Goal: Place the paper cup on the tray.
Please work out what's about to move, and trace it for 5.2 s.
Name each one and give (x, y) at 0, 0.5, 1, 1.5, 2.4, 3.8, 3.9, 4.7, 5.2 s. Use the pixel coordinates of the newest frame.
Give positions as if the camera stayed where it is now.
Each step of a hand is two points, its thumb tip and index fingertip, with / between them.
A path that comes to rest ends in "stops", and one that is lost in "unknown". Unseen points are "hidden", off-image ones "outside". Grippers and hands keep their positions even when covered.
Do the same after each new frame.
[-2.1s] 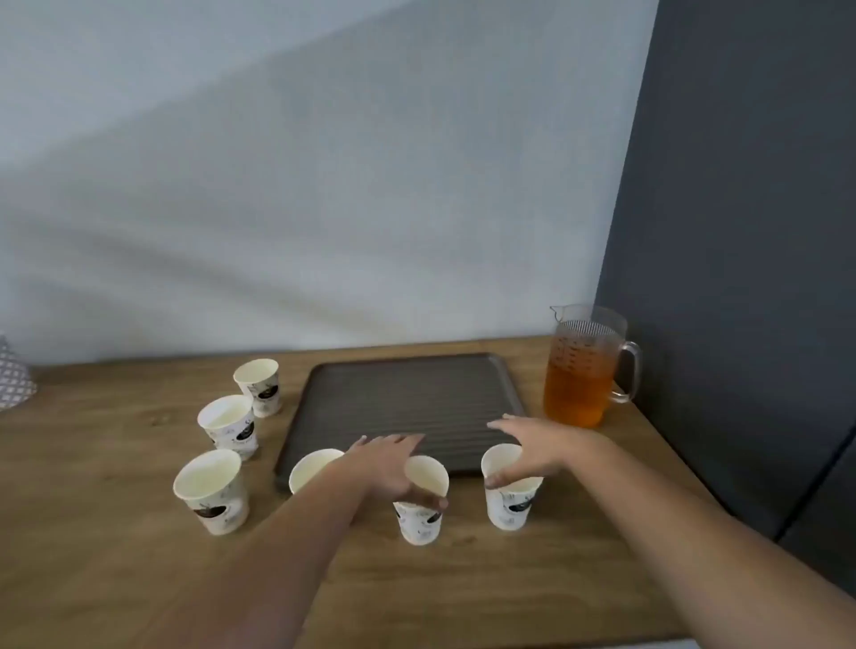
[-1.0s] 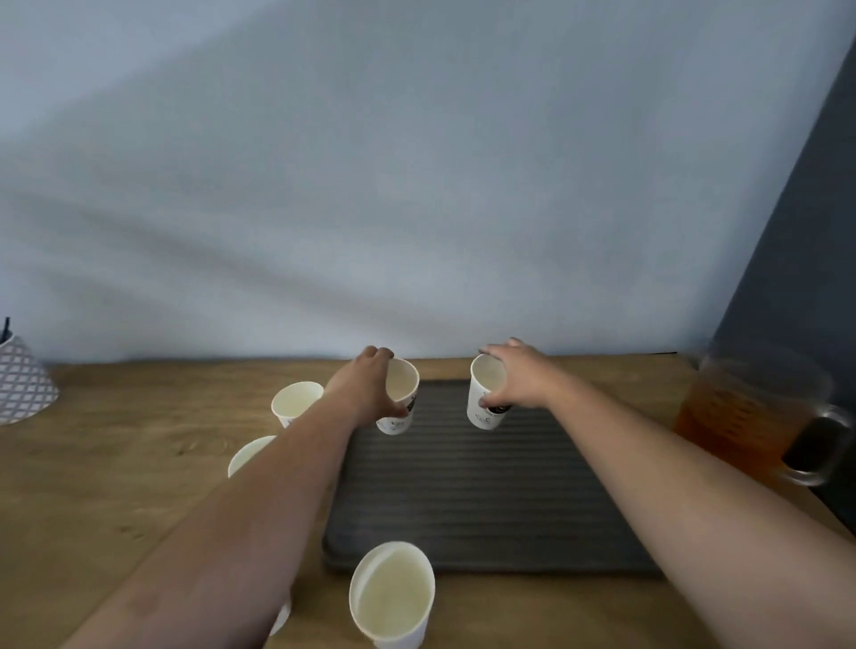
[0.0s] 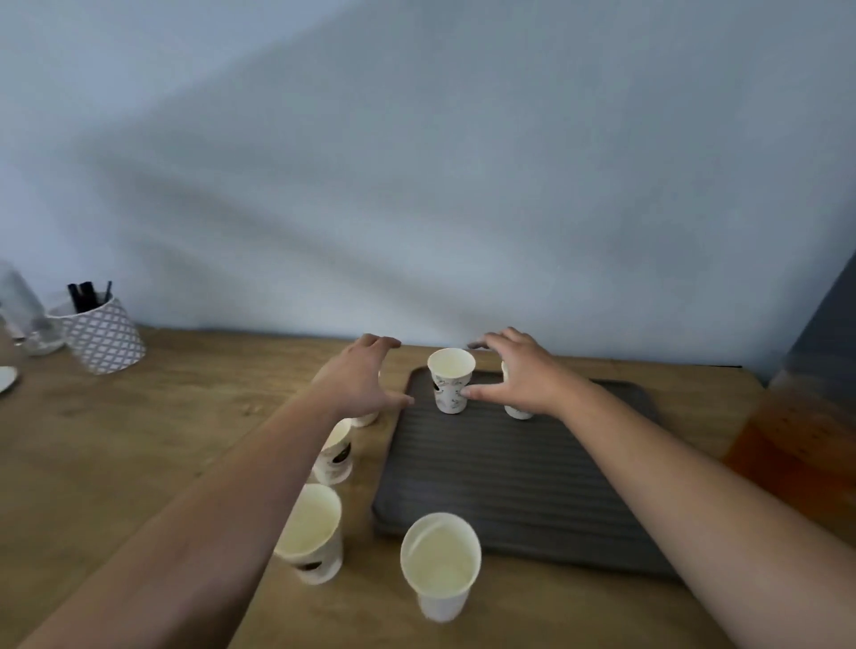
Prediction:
white printed paper cup: (441, 566) (441, 566) (472, 524) (595, 388) (605, 393) stops
white printed paper cup: (312, 534) (300, 549) (357, 517) (457, 437) (457, 443) stops
white printed paper cup: (334, 452) (334, 452) (334, 452) (334, 452) (334, 452) (326, 416) (331, 390) (550, 455) (541, 461)
white printed paper cup: (361, 416) (361, 416) (361, 416) (361, 416) (361, 416) (366, 361) (385, 342) (629, 459) (612, 464)
left hand: (413, 399)/(398, 338) (299, 582)/(324, 475) (344, 533)/(337, 508) (452, 452)/(432, 436) (478, 455)/(457, 386) (348, 420)/(317, 364) (352, 396)/(323, 337) (580, 469)/(549, 394) (569, 464)/(530, 404)
right hand: (459, 391)/(464, 343) (423, 621)/(404, 505) (466, 540)/(451, 471) (588, 392)/(591, 347) (578, 369)/(600, 331) (356, 371)/(365, 321) (375, 352)/(386, 300) (615, 471)/(632, 411) (605, 478)/(620, 416)

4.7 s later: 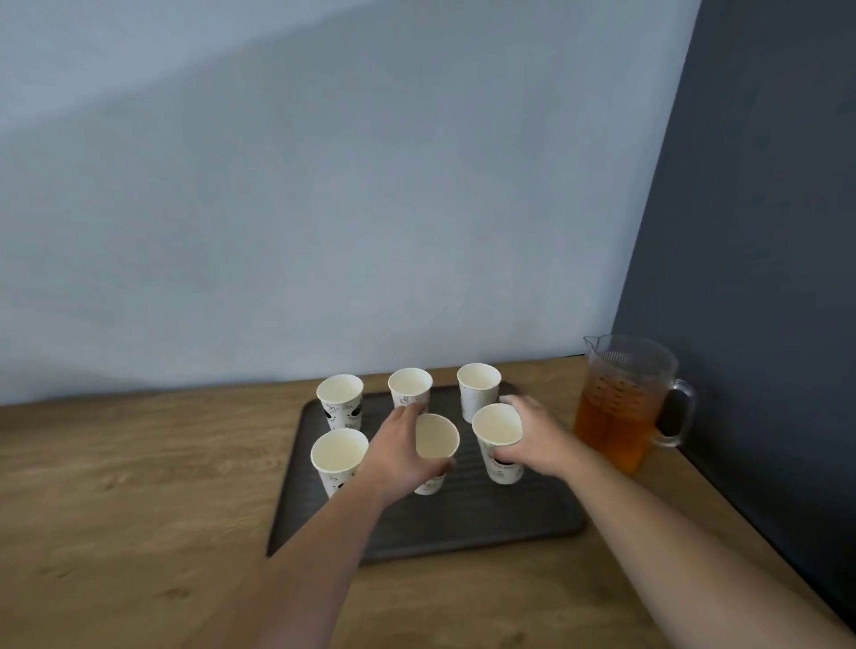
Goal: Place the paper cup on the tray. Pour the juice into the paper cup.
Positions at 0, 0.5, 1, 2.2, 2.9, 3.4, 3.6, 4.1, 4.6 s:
white printed paper cup: (342, 403) (342, 403) (342, 403) (342, 403) (342, 403) (342, 403) (342, 403) (345, 404) (354, 372)
clear measuring pitcher: (622, 403) (622, 403) (622, 403) (626, 402) (599, 367) (500, 312) (459, 309) (445, 324) (441, 332)
left hand: (456, 459)/(426, 399) (451, 458)/(414, 413) (460, 457)/(419, 401) (636, 405)/(597, 374) (607, 369)/(560, 334) (485, 312)/(454, 282) (419, 328)/(389, 297) (364, 412)/(329, 369) (370, 373)/(340, 346)
right hand: (486, 455)/(496, 402) (484, 464)/(490, 409) (487, 456)/(503, 390) (682, 379)/(675, 399) (645, 319)/(645, 340) (536, 256)/(556, 271) (491, 250)/(512, 263) (460, 266)/(477, 273) (443, 272)/(469, 274)

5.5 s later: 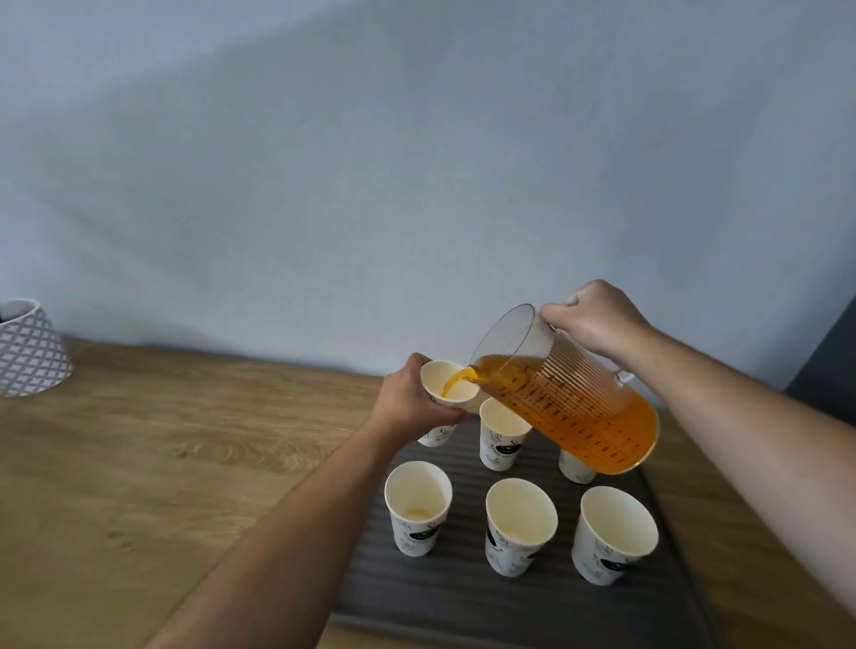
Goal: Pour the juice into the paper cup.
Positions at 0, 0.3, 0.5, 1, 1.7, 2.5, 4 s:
white printed paper cup: (445, 400) (443, 402) (442, 401) (442, 405) (441, 407) (447, 402) (427, 416)
clear measuring pitcher: (562, 392) (560, 391) (559, 390) (560, 390) (562, 390) (566, 381) (623, 368)
left hand: (471, 413)/(440, 369) (470, 413)/(436, 371) (470, 414)/(434, 368) (466, 417)/(431, 370) (465, 418)/(431, 373) (472, 405)/(437, 370) (523, 441)/(499, 377)
right hand: (543, 312)/(581, 318) (540, 311)/(577, 318) (540, 312)/(573, 319) (539, 311)/(572, 321) (534, 313)/(571, 317) (561, 299)/(597, 303) (673, 292)/(698, 305)

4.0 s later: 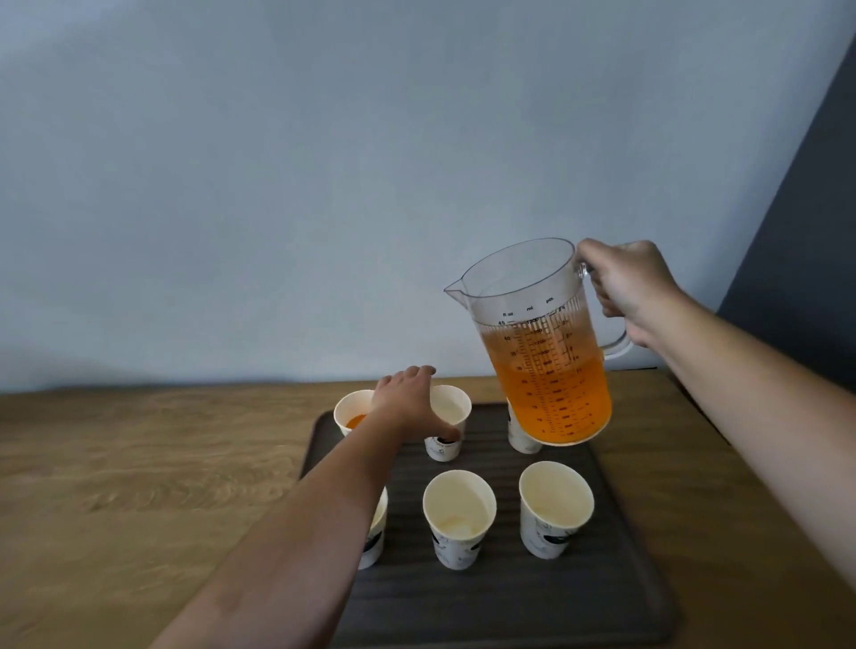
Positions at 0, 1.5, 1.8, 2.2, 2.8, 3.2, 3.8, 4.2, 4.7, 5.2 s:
clear measuring pitcher: (539, 343) (591, 382) (592, 382) (592, 382) (597, 380) (598, 379) (596, 382) (594, 383) (595, 383) (591, 373)
left hand: (461, 428)/(433, 366) (475, 416)/(442, 367) (473, 420)/(438, 368) (473, 424)/(436, 370) (471, 429)/(434, 372) (473, 431)/(433, 373) (475, 427)/(436, 374) (475, 430)/(435, 376) (475, 430)/(437, 378) (472, 415)/(437, 370)
right hand: (577, 258)/(600, 269) (558, 292)/(603, 297) (552, 296)/(604, 302) (551, 296)/(596, 303) (554, 295)/(599, 301) (554, 295)/(598, 301) (549, 298)/(595, 304) (549, 299)/(594, 307) (549, 297)/(596, 303) (601, 277)/(642, 287)

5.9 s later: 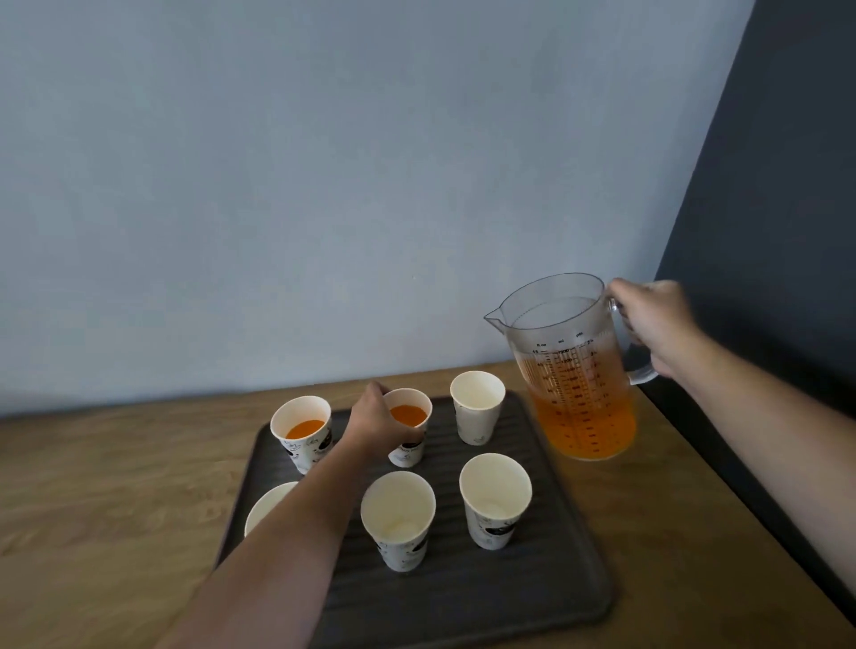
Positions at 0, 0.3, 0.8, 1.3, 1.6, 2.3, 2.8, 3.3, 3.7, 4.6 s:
clear measuring pitcher: (568, 367) (574, 368) (605, 381) (613, 375) (625, 381) (632, 375) (634, 373) (634, 371) (635, 372) (620, 380)
left hand: (425, 431)/(391, 395) (458, 416)/(418, 348) (498, 416)/(471, 371) (503, 401)/(470, 347) (507, 407)/(471, 355) (513, 411)/(474, 355) (511, 415)/(474, 357) (511, 420)/(472, 361) (510, 423)/(470, 364) (508, 416)/(467, 362)
right hand: (605, 294)/(622, 304) (612, 295)/(632, 306) (637, 308)/(660, 324) (614, 290)/(655, 310) (599, 297)/(647, 311) (588, 298)/(637, 308) (589, 295)/(635, 308) (587, 295)/(631, 307) (587, 296)/(630, 308) (605, 293)/(644, 307)

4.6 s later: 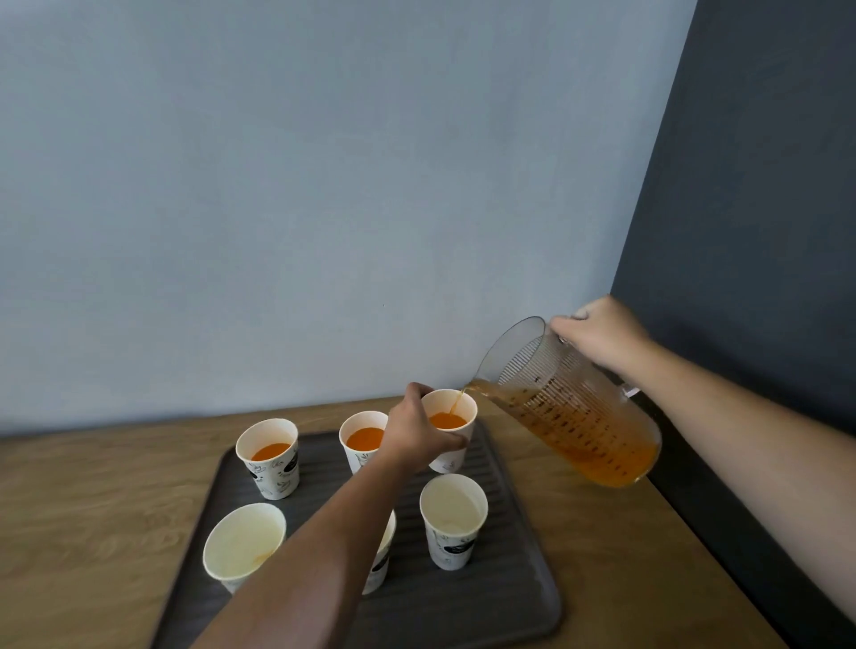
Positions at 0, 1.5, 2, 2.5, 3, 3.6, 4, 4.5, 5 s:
white printed paper cup: (452, 521) (452, 521) (458, 522) (471, 529) stops
clear measuring pitcher: (566, 403) (582, 436) (607, 506) (632, 512) (623, 504) (626, 496) stops
left hand: (468, 438)/(431, 387) (485, 529)/(456, 440) (485, 537)/(456, 470) (496, 550)/(465, 476) (500, 558)/(466, 475) (496, 556)/(464, 473) stops
right hand: (553, 324)/(584, 337) (600, 347)/(632, 365) (615, 402)/(646, 438) (586, 417)/(636, 443) (559, 415)/(613, 433) (560, 412)/(617, 429) (563, 409)/(624, 426) (568, 407)/(622, 421) (578, 406)/(629, 419)

